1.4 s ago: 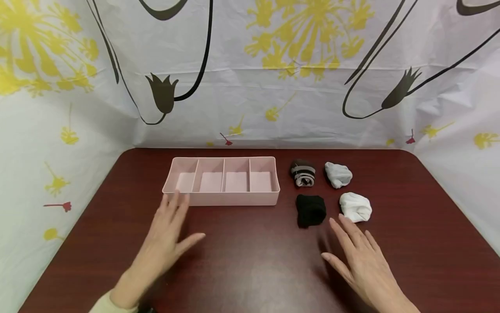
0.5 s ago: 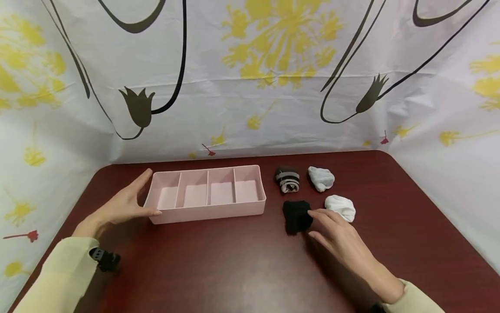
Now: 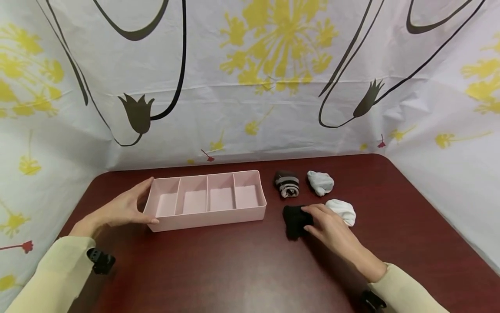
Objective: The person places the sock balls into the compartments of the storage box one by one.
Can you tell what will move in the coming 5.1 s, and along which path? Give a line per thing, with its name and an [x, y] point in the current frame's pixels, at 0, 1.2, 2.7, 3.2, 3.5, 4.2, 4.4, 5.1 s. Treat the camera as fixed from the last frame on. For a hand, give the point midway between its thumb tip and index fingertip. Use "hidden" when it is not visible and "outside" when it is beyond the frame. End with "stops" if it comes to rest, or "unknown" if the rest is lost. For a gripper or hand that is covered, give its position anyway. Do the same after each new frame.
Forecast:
black sock ball: [296, 222] [272, 191] [246, 199] [254, 197] stops
right hand: [308, 218] [286, 190] [250, 192] [264, 190] [313, 191] [349, 205] [348, 208] [348, 210]

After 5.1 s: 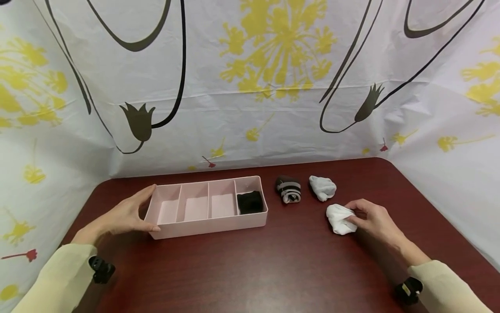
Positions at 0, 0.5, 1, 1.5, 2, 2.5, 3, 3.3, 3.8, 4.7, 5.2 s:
white sock ball: [341, 219] [309, 206] [244, 189] [223, 197] [220, 205] [219, 206] [224, 207] stops
right hand: [350, 216] [320, 200] [256, 184] [229, 190] [224, 200] [221, 204] [251, 190] [278, 183] [299, 180] [296, 185] [294, 186]

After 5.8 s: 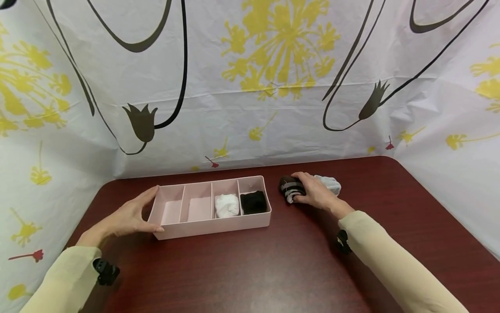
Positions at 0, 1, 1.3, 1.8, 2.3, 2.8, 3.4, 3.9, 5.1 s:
brown striped sock ball: [292, 189] [293, 187] [283, 182] [234, 181] [206, 190] [200, 192] [193, 198] [190, 202] [191, 205]
right hand: [298, 186] [299, 182] [292, 178] [243, 179] [214, 187] [206, 189] [200, 194] [200, 200] [200, 207]

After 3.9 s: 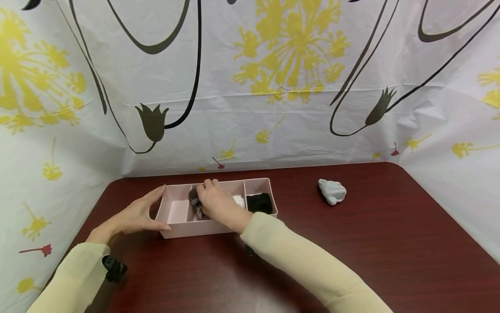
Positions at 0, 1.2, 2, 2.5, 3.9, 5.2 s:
right hand: [207, 200] [207, 207] [220, 201] [286, 195] [341, 187] [338, 191]

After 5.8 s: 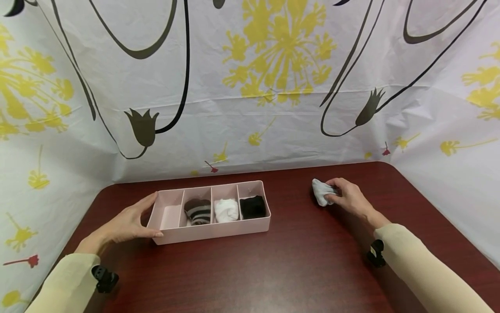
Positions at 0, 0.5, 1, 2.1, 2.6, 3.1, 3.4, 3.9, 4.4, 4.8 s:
light gray sock ball: [323, 192] [308, 188] [290, 188] [257, 190] [248, 190] [235, 189] [230, 188] [212, 189] [199, 191] [190, 191]
right hand: [330, 192] [315, 189] [300, 190] [266, 190] [257, 190] [245, 190] [240, 189] [222, 189] [210, 191] [201, 191]

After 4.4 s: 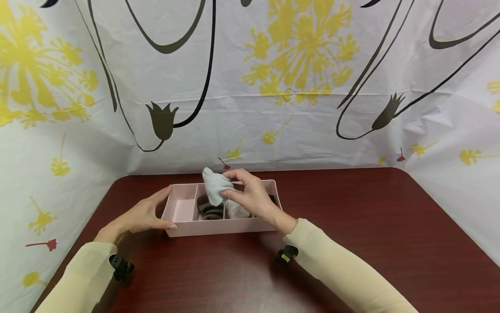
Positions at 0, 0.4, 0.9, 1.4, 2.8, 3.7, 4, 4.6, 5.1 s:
light gray sock ball: [216, 186] [207, 186] [198, 187] [190, 189] [182, 195] [178, 201] [177, 202] stops
right hand: [226, 187] [217, 187] [207, 188] [197, 189] [188, 194] [184, 199] [183, 201] [181, 204] [180, 205]

